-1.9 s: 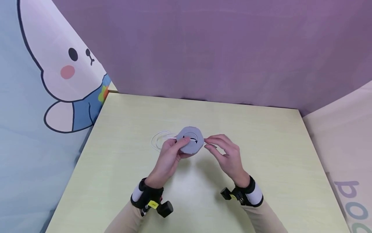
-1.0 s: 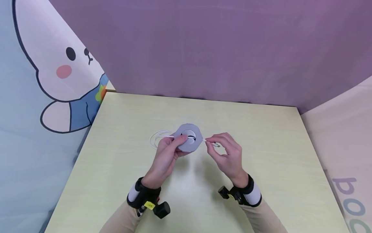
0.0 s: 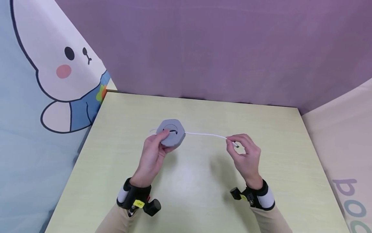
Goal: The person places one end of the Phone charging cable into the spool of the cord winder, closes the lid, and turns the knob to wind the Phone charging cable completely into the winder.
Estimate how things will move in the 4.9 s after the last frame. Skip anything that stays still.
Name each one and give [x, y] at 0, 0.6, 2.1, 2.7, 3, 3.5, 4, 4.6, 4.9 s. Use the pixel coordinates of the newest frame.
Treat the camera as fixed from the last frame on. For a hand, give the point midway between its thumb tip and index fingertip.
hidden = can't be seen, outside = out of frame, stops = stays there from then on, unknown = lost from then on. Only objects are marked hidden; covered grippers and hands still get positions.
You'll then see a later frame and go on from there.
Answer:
gray hexagonal cord winder: [171, 133] [168, 134] [182, 137] [182, 140] [180, 139] [175, 136] [171, 133] [171, 135] [171, 136]
white phone charging cable: [192, 133] [193, 133] [192, 154] [197, 142] [196, 141] [197, 139] [198, 135] [201, 136] [202, 139]
left hand: [167, 129] [164, 130] [178, 134] [178, 136] [176, 135] [172, 134] [168, 129] stops
right hand: [227, 141] [237, 144] [199, 141] [198, 144] [200, 143] [208, 142] [219, 141] [225, 144] [227, 145]

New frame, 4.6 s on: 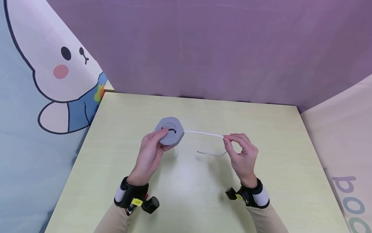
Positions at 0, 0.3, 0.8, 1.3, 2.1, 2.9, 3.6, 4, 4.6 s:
gray hexagonal cord winder: [170, 131] [170, 133] [169, 132] [169, 134] [178, 138] [179, 139] [175, 138] stops
white phone charging cable: [199, 132] [200, 134] [200, 135] [201, 135] [199, 142] [197, 141] [196, 140] stops
left hand: [166, 127] [166, 129] [165, 129] [166, 130] [174, 135] [175, 137] [172, 135] stops
right hand: [223, 138] [225, 140] [227, 141] [221, 143] [194, 142] [197, 143] [201, 142] [204, 142] [209, 144]

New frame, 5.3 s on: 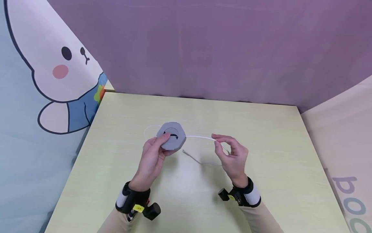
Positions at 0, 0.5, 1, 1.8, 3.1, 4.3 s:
gray hexagonal cord winder: [171, 136] [171, 137] [171, 137] [173, 137] [170, 138] [184, 146]
white phone charging cable: [200, 137] [200, 136] [200, 137] [203, 137] [198, 139] [200, 152]
left hand: [168, 133] [167, 133] [168, 133] [169, 134] [167, 135] [182, 146]
right hand: [215, 142] [219, 142] [219, 142] [223, 142] [214, 142] [187, 150]

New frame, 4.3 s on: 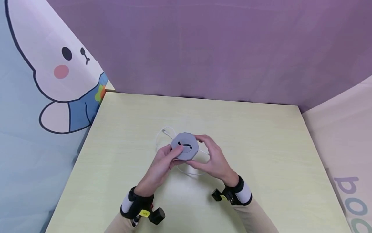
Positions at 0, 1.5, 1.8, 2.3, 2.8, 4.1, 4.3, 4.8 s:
gray hexagonal cord winder: [185, 146] [188, 147] [187, 152] [184, 151] [178, 144] [152, 130] [142, 129] [135, 128]
white phone charging cable: [201, 151] [189, 146] [187, 152] [202, 147] [195, 140] [180, 124] [176, 122] [174, 123]
left hand: [183, 146] [177, 146] [192, 155] [191, 151] [182, 140] [151, 123] [141, 120] [133, 120]
right hand: [188, 149] [190, 149] [188, 153] [193, 147] [176, 164] [207, 152] [214, 151] [225, 151]

